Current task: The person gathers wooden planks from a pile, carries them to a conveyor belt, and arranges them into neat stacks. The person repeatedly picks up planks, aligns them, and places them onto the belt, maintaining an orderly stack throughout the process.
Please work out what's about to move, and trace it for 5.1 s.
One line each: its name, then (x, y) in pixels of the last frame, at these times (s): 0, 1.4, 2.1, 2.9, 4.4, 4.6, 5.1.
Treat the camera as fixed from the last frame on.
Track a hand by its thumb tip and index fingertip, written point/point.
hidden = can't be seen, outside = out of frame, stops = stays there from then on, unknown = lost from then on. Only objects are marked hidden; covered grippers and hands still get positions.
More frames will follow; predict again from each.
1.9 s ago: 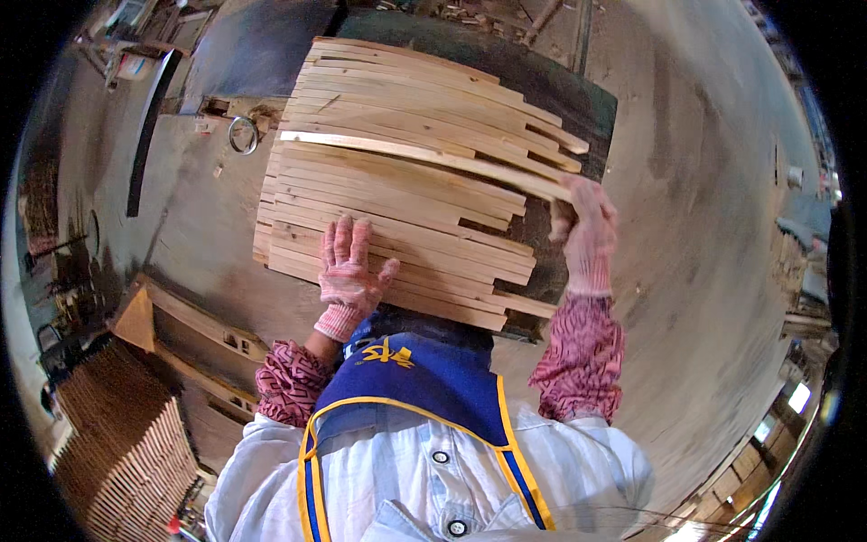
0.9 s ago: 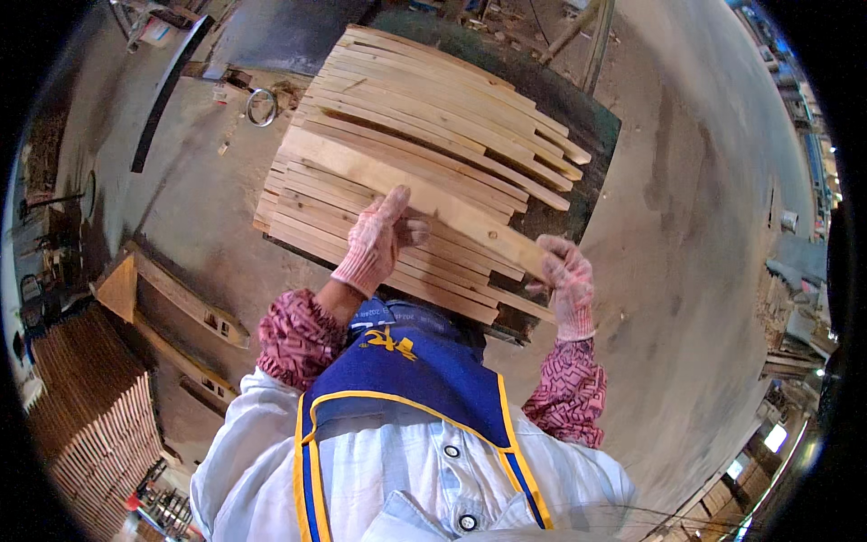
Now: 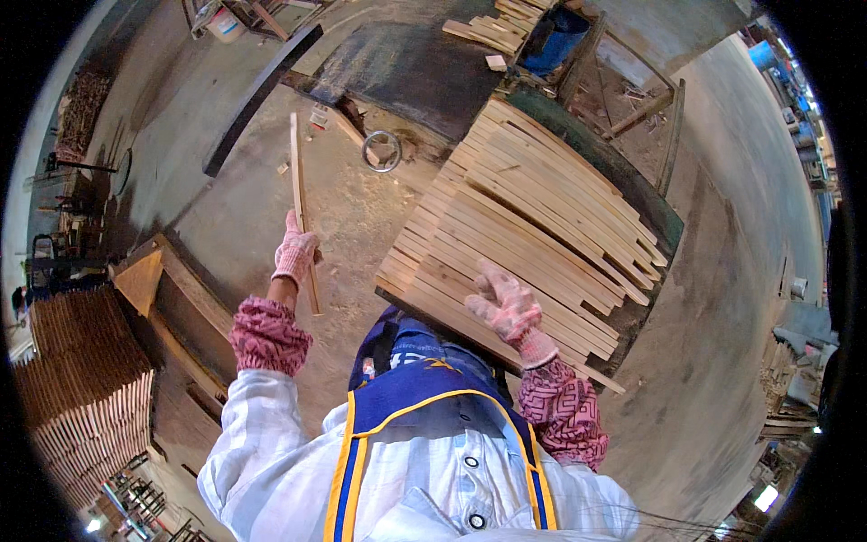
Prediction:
single long wooden plank: (301, 210) (348, 233) (581, 205) (579, 161) (575, 157) hidden hidden
large stack of wooden planks: (522, 237) (522, 237) (522, 237) (522, 237) (522, 237) (522, 237) (526, 266)
left hand: (319, 238)/(306, 219) (347, 261)/(351, 256) (526, 346)/(536, 306) (430, 343)/(431, 297) (439, 279)/(431, 224) (486, 202)/(496, 158) (551, 132)/(553, 119)
right hand: (469, 304)/(483, 265) (506, 310)/(521, 280) (564, 254)/(569, 235) (585, 165)/(591, 165) (578, 180)/(593, 155) (603, 332)/(592, 316) (488, 359)/(473, 366)

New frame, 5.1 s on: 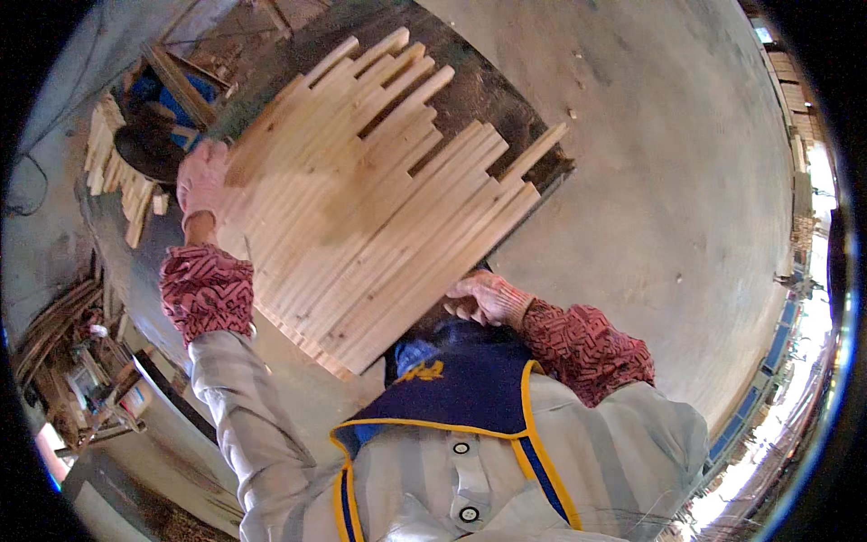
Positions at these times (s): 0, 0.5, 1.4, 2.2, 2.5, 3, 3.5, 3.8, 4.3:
large stack of wooden planks: (368, 201) (371, 195) (359, 194) (330, 193) (307, 199) (268, 175) (262, 197) (263, 204) (277, 197)
left hand: (226, 155)/(216, 146) (240, 156)/(236, 155) (224, 169)/(209, 150) (214, 155)/(217, 143) (180, 198)/(185, 179) (170, 231)/(169, 223) (217, 281)/(197, 302) (210, 273)/(195, 292) (206, 318)/(187, 310)
right hand: (448, 291)/(451, 306) (450, 306)/(445, 305) (468, 243)/(465, 240) (425, 292)/(435, 309) (403, 305)/(410, 321) (394, 120)/(398, 105) (328, 78)/(347, 62) (313, 114)/(361, 92) (415, 84)/(416, 62)

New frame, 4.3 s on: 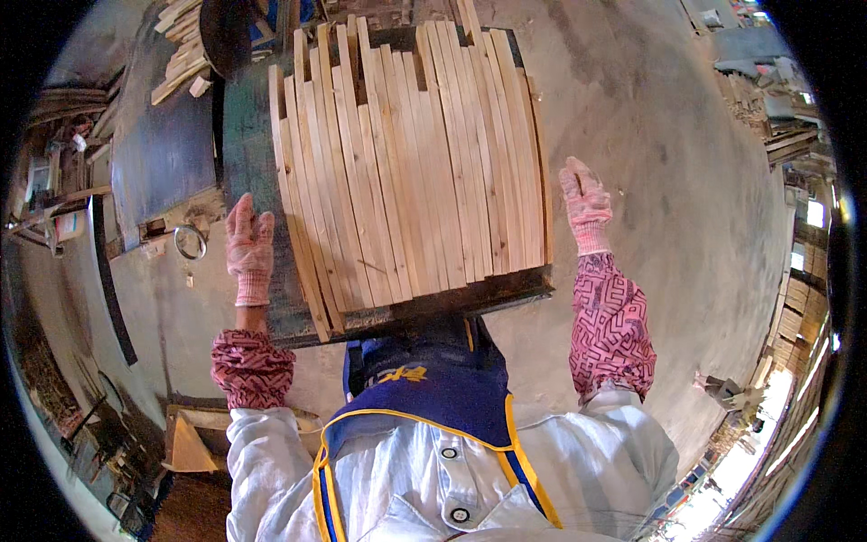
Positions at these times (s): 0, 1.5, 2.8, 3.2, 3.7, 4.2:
large stack of wooden planks: (409, 169) (400, 213) (354, 267) (279, 391) (298, 482) (369, 518)
left hand: (267, 215)/(251, 195) (245, 269)/(274, 262) (278, 372)/(291, 346) (306, 475)/(295, 461) (379, 513)/(366, 498) (444, 519)/(430, 511)
right hand: (564, 177)/(572, 162) (528, 211)/(521, 200) (472, 176)/(456, 172) (256, 250)/(256, 245) (209, 439)/(216, 434) (302, 516)/(308, 512)

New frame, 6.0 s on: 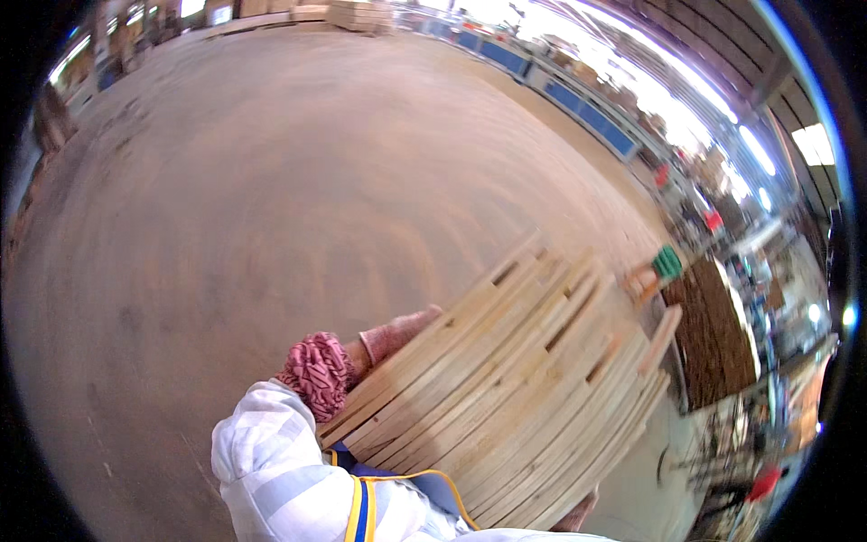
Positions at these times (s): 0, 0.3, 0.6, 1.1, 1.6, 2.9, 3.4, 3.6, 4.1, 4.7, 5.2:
large stack of wooden planks: (508, 396) (512, 394) (508, 374) (519, 397) (508, 368) (527, 425) (534, 426) (534, 414) (531, 423) (535, 434) (547, 441)
left hand: (435, 314)/(451, 330) (444, 314)/(464, 334) (433, 293)/(455, 313) (449, 308)/(464, 325) (417, 296)/(433, 317) (422, 309)/(435, 341) (445, 314)/(456, 346) (442, 315)/(454, 347) (438, 308)/(449, 341) (460, 310)/(474, 346) (464, 319)/(475, 350)

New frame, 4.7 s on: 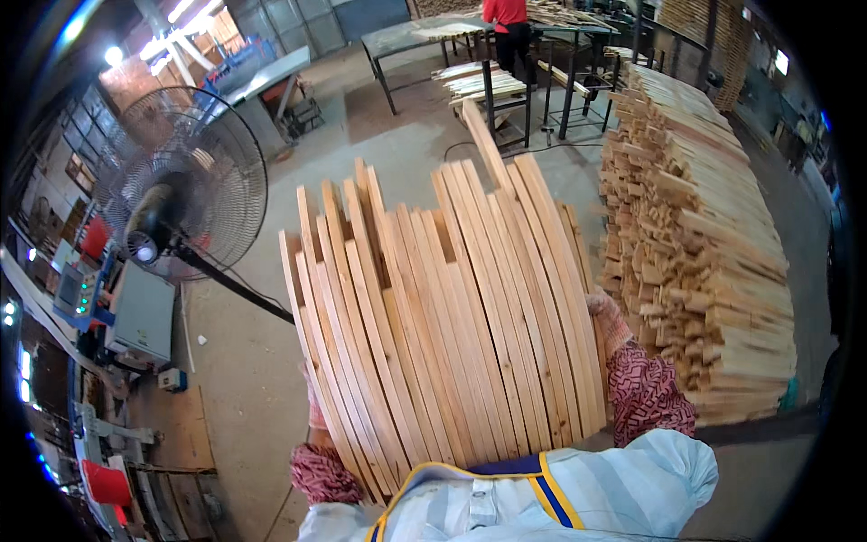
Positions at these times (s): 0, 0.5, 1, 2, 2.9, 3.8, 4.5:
large stack of wooden planks: (444, 325) (462, 321) (452, 319) (434, 324) (466, 349) (478, 349) (478, 349)
left hand: (306, 358)/(344, 352) (319, 353)/(351, 348) (309, 361)/(344, 351) (294, 394)/(324, 370) (336, 351)/(344, 337) (369, 410)/(362, 385) (384, 455)/(307, 393)
right hand: (586, 293)/(570, 302) (596, 293)/(576, 296) (599, 287)/(577, 288) (568, 272)/(549, 274) (601, 295)/(582, 290) (646, 301)/(651, 279) (377, 398)/(381, 350)

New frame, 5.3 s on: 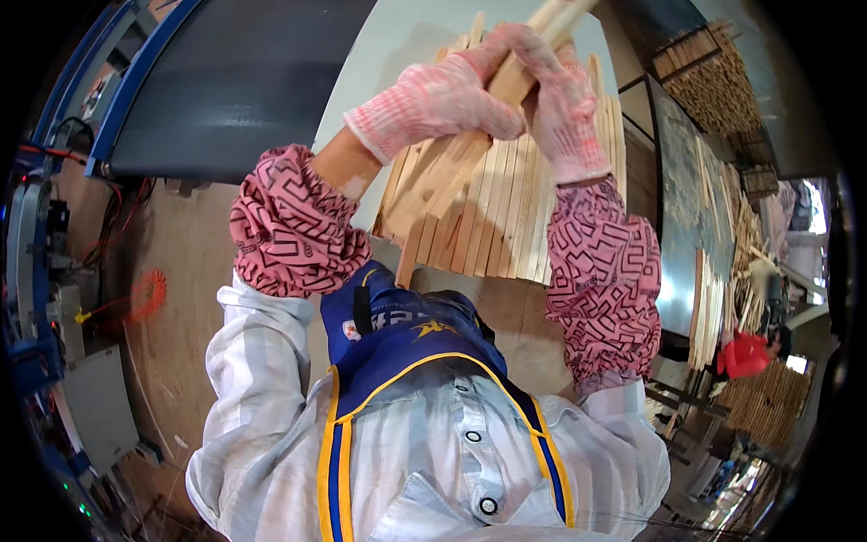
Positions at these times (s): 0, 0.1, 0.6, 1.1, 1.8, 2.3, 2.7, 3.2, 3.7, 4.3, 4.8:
large stack of wooden planks: (501, 190) (501, 190) (501, 190) (501, 190) (494, 178) (493, 173) (499, 159) (598, 54) (579, 56) (481, 173) (492, 189)
small bunch of wooden planks: (481, 115) (498, 101) (384, 29) outside outside stops
left hand: (508, 119)/(505, 44) (509, 126)/(505, 46) (375, 54)/(365, 43) (464, 25)/outside (430, 96)/(406, 72) (451, 119)/(423, 98) (453, 109)/(437, 82) outside (519, 37)/(506, 2) (402, 127)/(401, 108) (436, 148)/(410, 112)
right hand: (502, 64)/(520, 24) (512, 60)/(524, 22) (670, 134)/(677, 130) (675, 291)/(680, 288) (621, 178)/(631, 167) (594, 181)/(594, 185) (619, 178)/(604, 168) (748, 129)/(731, 105) (666, 140)/(669, 130) (595, 232)/(594, 215) (590, 212)/(607, 203)

